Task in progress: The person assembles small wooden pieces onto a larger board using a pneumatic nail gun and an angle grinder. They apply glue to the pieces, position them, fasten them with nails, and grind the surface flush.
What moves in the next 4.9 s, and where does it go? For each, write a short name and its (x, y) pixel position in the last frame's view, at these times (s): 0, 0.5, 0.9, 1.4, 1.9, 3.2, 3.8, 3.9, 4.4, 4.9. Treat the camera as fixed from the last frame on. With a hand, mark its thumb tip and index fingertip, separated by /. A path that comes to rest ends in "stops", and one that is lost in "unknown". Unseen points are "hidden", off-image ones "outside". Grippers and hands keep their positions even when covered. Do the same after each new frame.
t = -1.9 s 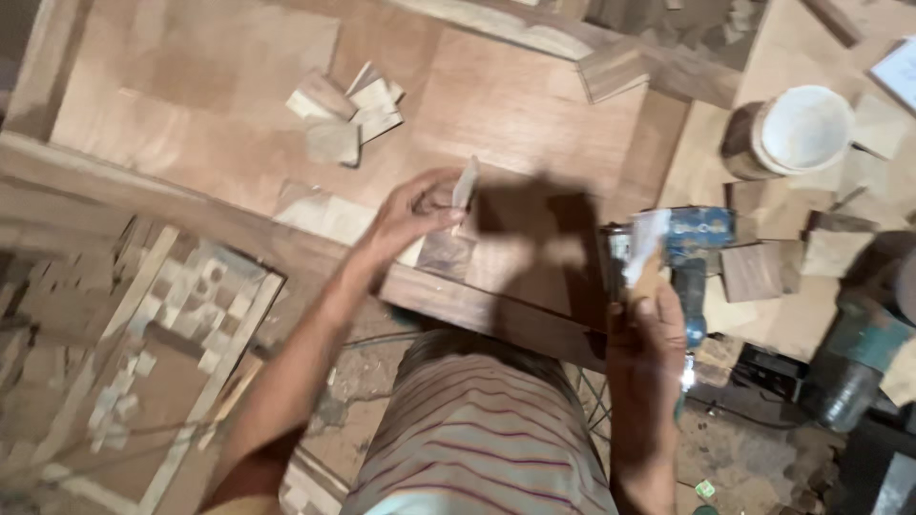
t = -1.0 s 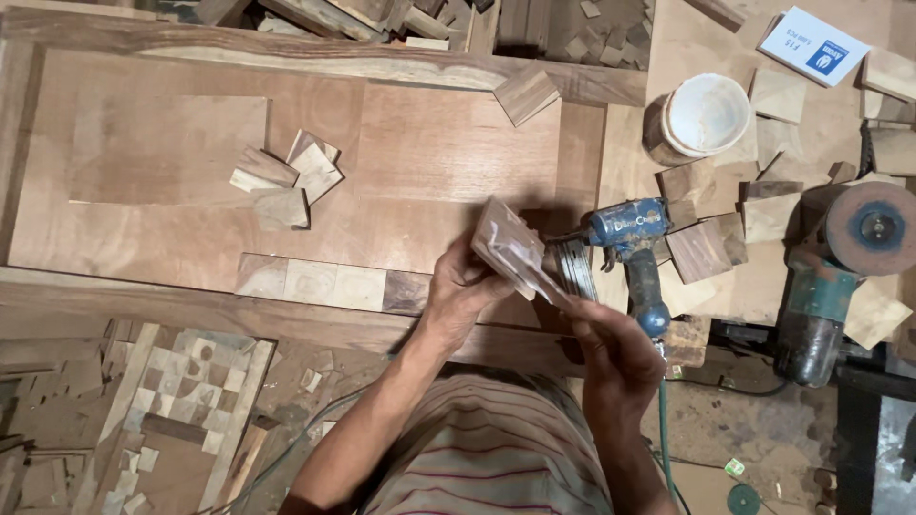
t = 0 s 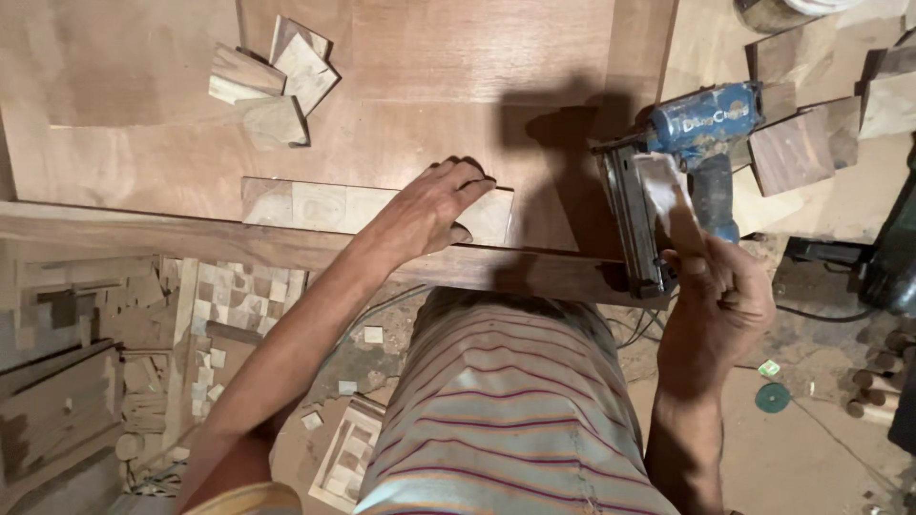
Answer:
flat wooden glue spreader: (671, 207) (676, 206) (761, 220) (761, 189) (654, 194) (646, 252) (634, 209) (613, 261) (735, 249) (738, 242)
pale square wooden tile: (485, 217) (496, 219) (458, 247) stops
two-tone square wooden tile: (245, 76) (245, 76) (245, 76) (232, 79) (454, 152) (595, 215) (603, 212) (593, 199) (527, 239) (559, 241)
left hand: (465, 242)/(488, 184) (475, 239)/(493, 194) (462, 223)/(470, 173) (230, 100)/(183, 49) (412, 154)/(400, 136) (578, 277)/(585, 190) (594, 291)/(598, 217) (583, 275)/(584, 189) (515, 269)/(541, 204) (535, 258)/(573, 251)
right hand: (695, 255)/(702, 246) (701, 258)/(713, 246) (737, 287)/(759, 253) (744, 251)/(759, 227) (666, 234)/(671, 205) (695, 292)/(685, 272) (679, 272)/(674, 261) (658, 289)/(652, 285) (746, 298)/(755, 284) (753, 298)/(762, 282)

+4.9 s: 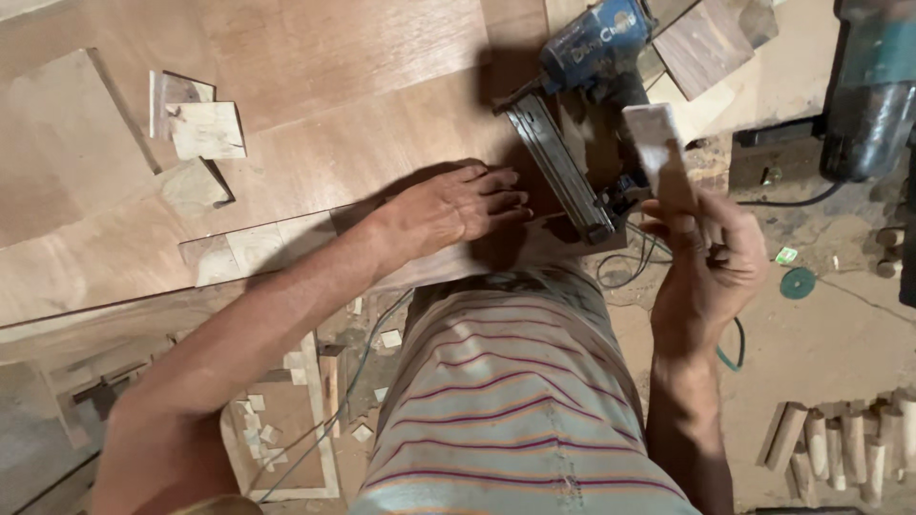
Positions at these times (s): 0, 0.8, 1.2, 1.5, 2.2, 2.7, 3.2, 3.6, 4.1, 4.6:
flat wooden glue spreader: (660, 160) (750, 138) (788, 130) (766, 110) (729, 106) outside outside outside (658, 46) (662, 28)
two-tone square wooden tile: (504, 203) (495, 203) (484, 195) (453, 234) stops
brown square wooden tile: (176, 97) (176, 97) (176, 97) (176, 97) (145, 94) (473, 285) (530, 290) outside outside (600, 14)
left hand: (482, 226)/(518, 210) (484, 200)/(508, 178) (475, 213)/(495, 177) (220, 170)/(193, 157) (122, 102)/(113, 94) (445, 283)/(456, 281) (563, 326)/(567, 282) (527, 4)/outside outside (606, 53)/outside
right hand: (686, 216)/(695, 197) (748, 206)/(752, 188) (764, 201)/(772, 177) (755, 170)/(757, 145) (712, 181)/(722, 159) outside outside outside (726, 100)/(727, 78) (691, 96)/(682, 78)

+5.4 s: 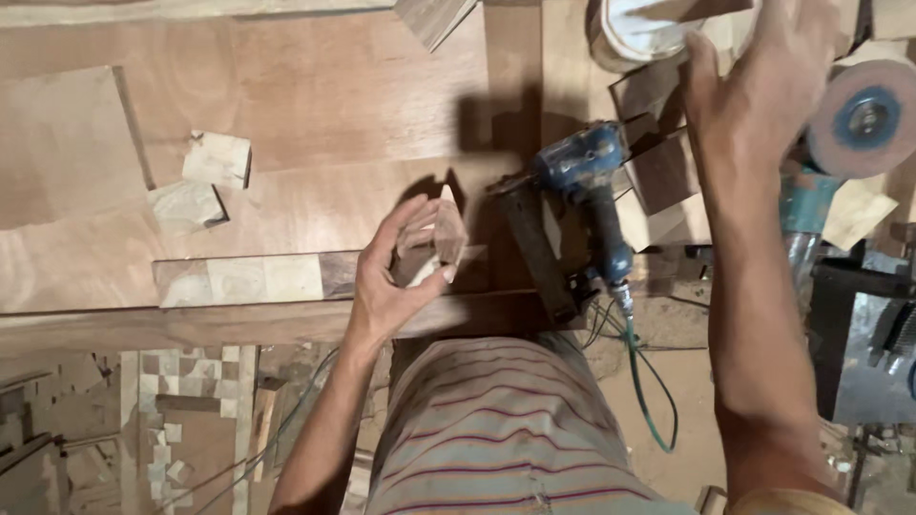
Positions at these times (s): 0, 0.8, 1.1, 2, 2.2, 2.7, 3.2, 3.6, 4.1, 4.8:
brown square wooden tile: (447, 235) (533, 234) (539, 234) (530, 249) (528, 252) (534, 251) (557, 250) (572, 281) (631, 306) (631, 306)
blue pneumatic nail gun: (575, 200) (791, 254) (763, 254) (739, 150) (718, 133) (706, 94) (677, 165) stops
teal angle grinder: (817, 186) (817, 186) (817, 186) (817, 186) (817, 186) (817, 186) (857, 159) (862, 368) outside outside
left hand: (454, 268)/(425, 191) (511, 270)/(538, 212) (511, 259)/(538, 208) (522, 259)/(522, 217) (530, 287)/(538, 224) (520, 278)/(535, 229) (527, 275)/(535, 258) (512, 318)/(537, 317) (523, 497)/(583, 454) outside
right hand: (696, 54)/(738, 20) (763, 272)/(776, 281) (736, 272)/(760, 272) (739, 173)/(762, 154) (714, 143)/(731, 140) (707, 129)/(750, 112) (780, 183)/(828, 174) (809, 370)/(847, 357) outside outside

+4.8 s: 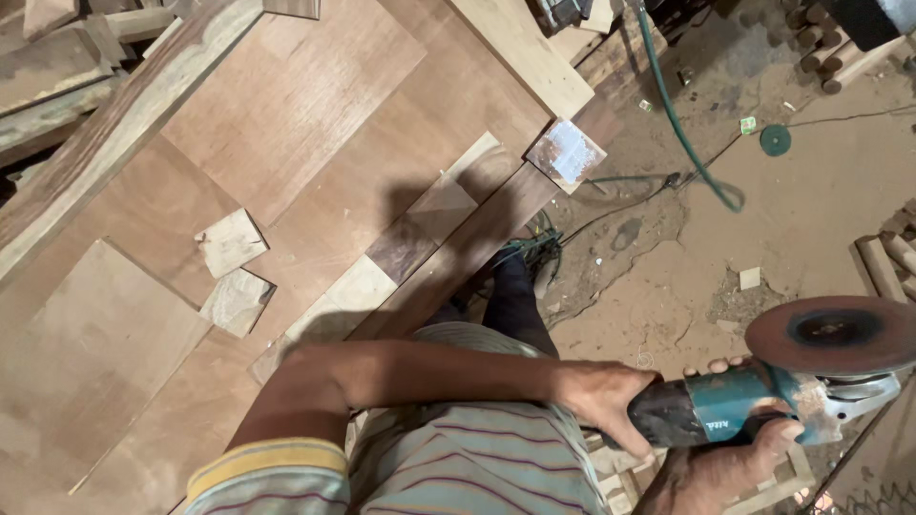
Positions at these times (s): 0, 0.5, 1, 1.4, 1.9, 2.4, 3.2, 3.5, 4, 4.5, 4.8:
brown square wooden tile: (565, 154) (565, 154) (551, 203) (568, 216) (568, 218) (569, 211) stops
teal angle grinder: (759, 398) (722, 408) (644, 360) (614, 313) (615, 302) (609, 324) (617, 293) (612, 317) (612, 310) (610, 324) (612, 314)
left hand: (644, 465)/(649, 431) (599, 356)/(633, 298) (531, 235)/(555, 176) (541, 244)/(568, 192) (547, 242)/(559, 194) stops
right hand: (798, 438)/(761, 374) (792, 441)/(738, 385) (700, 360)/(642, 335) (655, 305)/(602, 300) (654, 291)/(605, 294) (643, 318)/(599, 318) (653, 283)/(612, 284) (647, 310)/(605, 309) (646, 303)/(604, 304) (644, 315)/(604, 316) (646, 306)/(604, 309)

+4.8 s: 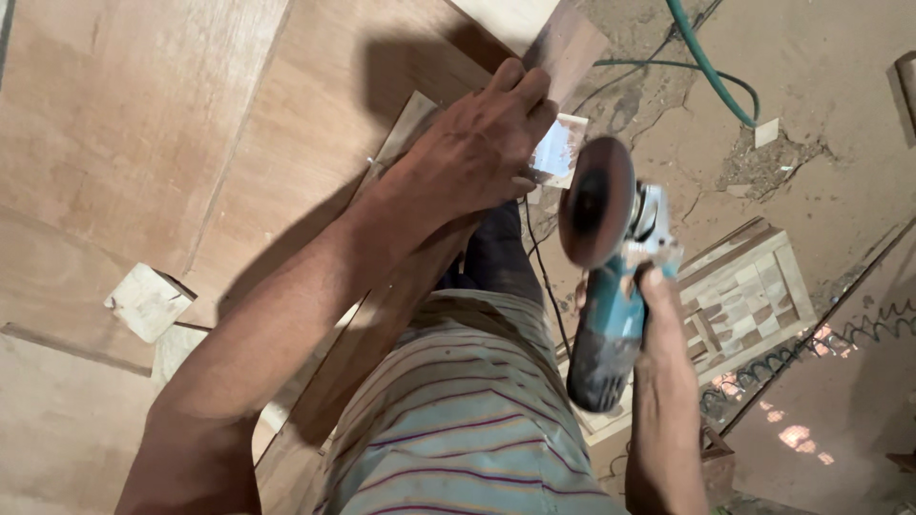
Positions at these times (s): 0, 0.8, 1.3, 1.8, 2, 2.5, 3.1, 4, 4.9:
brown square wooden tile: (555, 150) (559, 144) (480, 50) (466, 55) (465, 63) (472, 62) (473, 64) (460, 63) (490, 168)
teal angle grinder: (613, 283) (608, 337) (622, 328) (623, 325) (631, 322) (636, 313) (648, 301) (649, 300) (620, 313)
left hand: (532, 190)/(541, 114) (532, 179)/(539, 104) (452, 32)/(444, 46) (417, 43)/(422, 23) (425, 54)/(425, 31) (433, 57)/(437, 32) (479, 109)/(440, 26) (466, 97)/(432, 35) (480, 211)/(474, 158)
right hand: (655, 271)/(603, 260) (651, 325)/(607, 304) (676, 317)/(618, 294) (676, 311)/(626, 292) (679, 305)/(629, 289) (684, 291)/(627, 279) (697, 284)/(642, 263) (708, 285)/(644, 264) (667, 297)/(609, 284)

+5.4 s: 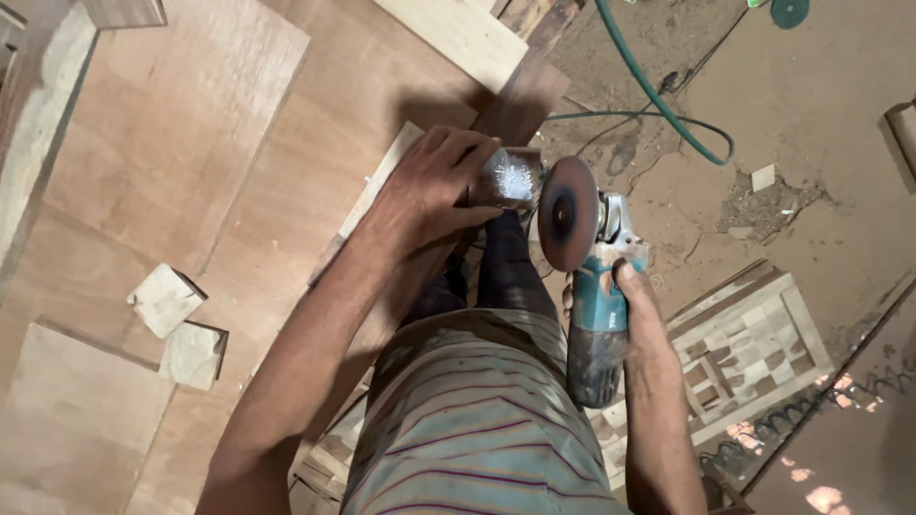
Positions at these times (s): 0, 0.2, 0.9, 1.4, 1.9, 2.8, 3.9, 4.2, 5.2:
brown square wooden tile: (507, 177) (507, 179) (512, 173) (508, 173) (509, 174) (512, 176) (511, 171) (506, 167) (458, 80)
teal angle grinder: (597, 286) (589, 274) (590, 290) (588, 259) (586, 284) (586, 271) (590, 265) (589, 327) (616, 314)
left hand: (494, 220)/(491, 147) (492, 225)/(495, 146) (491, 207)/(492, 138) (486, 218)/(490, 136) (491, 217)/(492, 137) (490, 221)/(492, 141) (489, 220)/(489, 137) (504, 210)/(491, 129) (457, 94)/(431, 62)
right hand: (629, 264)/(587, 262) (615, 252)/(579, 248) (615, 270)/(586, 264) (616, 232)/(583, 230) (614, 263)/(582, 260) (610, 245)/(580, 245) (619, 243)/(584, 244) (617, 304)/(587, 301) (647, 292)/(615, 284)

